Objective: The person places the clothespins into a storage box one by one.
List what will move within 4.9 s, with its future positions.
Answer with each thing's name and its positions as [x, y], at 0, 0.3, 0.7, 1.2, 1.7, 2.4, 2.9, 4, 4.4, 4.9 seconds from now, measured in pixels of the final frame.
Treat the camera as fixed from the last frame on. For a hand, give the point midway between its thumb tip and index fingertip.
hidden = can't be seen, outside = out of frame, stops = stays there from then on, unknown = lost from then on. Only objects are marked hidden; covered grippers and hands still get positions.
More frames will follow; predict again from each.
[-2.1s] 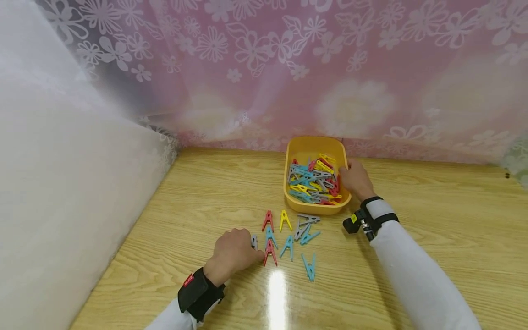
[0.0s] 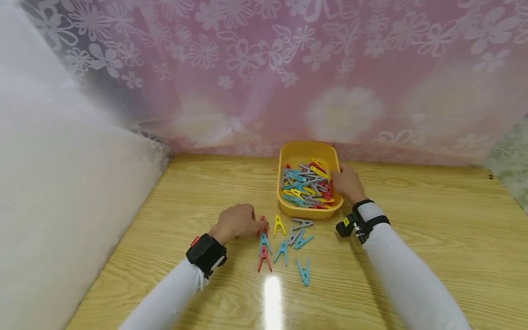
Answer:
red clothespin: [263, 223] [263, 224] [262, 223] [274, 178] [284, 180] [297, 183] [297, 183] [297, 183] hidden hidden
blue clothespin: [264, 242] [264, 242] [264, 242] [264, 242] [264, 242] [264, 242] [264, 242] [258, 226] [275, 179] [302, 171]
left hand: [263, 224] [264, 235] [264, 233] [276, 192] [297, 178] [272, 189] [262, 233] [263, 238] [279, 193] [298, 170]

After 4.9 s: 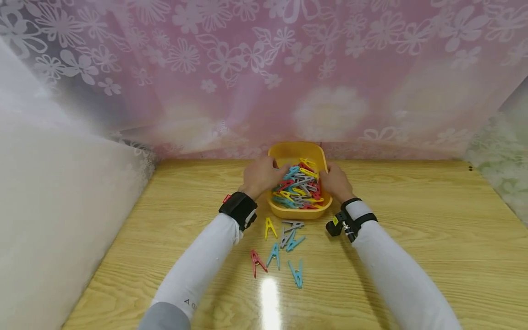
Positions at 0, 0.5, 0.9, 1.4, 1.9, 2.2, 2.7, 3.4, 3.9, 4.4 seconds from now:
red clothespin: [257, 263] [257, 263] [257, 263] [255, 257] [248, 251] [248, 217] [286, 163] stops
left hand: [285, 171] [270, 180] [256, 211] [262, 269] [252, 266] [250, 233] [283, 178] [264, 196] [267, 229] [273, 233]

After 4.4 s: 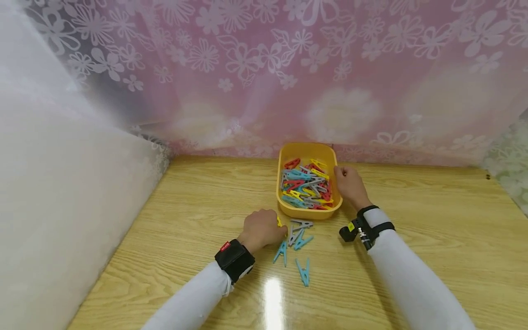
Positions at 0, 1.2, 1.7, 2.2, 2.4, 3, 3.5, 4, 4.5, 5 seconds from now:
yellow clothespin: [280, 223] hidden [288, 163] stops
blue clothespin: [282, 252] [282, 252] [282, 252] [282, 252] [282, 252] [282, 247] [279, 209] [307, 176] hidden hidden
left hand: [282, 231] [299, 165] [289, 170] [276, 218] [279, 243] [281, 259] [276, 220] [301, 174] [294, 172] [285, 207]

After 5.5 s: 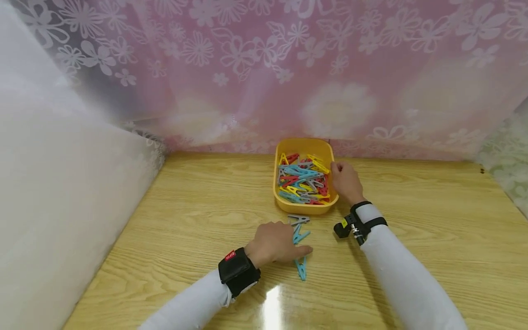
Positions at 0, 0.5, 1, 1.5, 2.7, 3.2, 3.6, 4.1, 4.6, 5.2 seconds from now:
blue clothespin: [302, 269] [299, 272] [300, 197] hidden hidden hidden hidden hidden hidden hidden
left hand: [301, 251] [302, 254] [301, 187] [295, 166] [293, 231] [293, 229] [293, 230] [293, 229] [290, 222] [303, 165]

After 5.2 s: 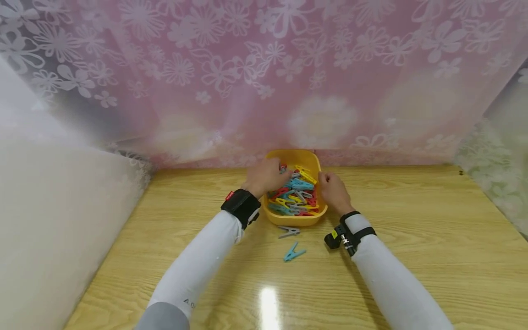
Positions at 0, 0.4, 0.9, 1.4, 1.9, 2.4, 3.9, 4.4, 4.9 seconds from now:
blue clothespin: [293, 254] [293, 254] [293, 254] [293, 254] [292, 231] [291, 209] hidden hidden hidden
left hand: [289, 175] [285, 173] [278, 196] [294, 249] [299, 250] [297, 214] [266, 222] [278, 235] [282, 242]

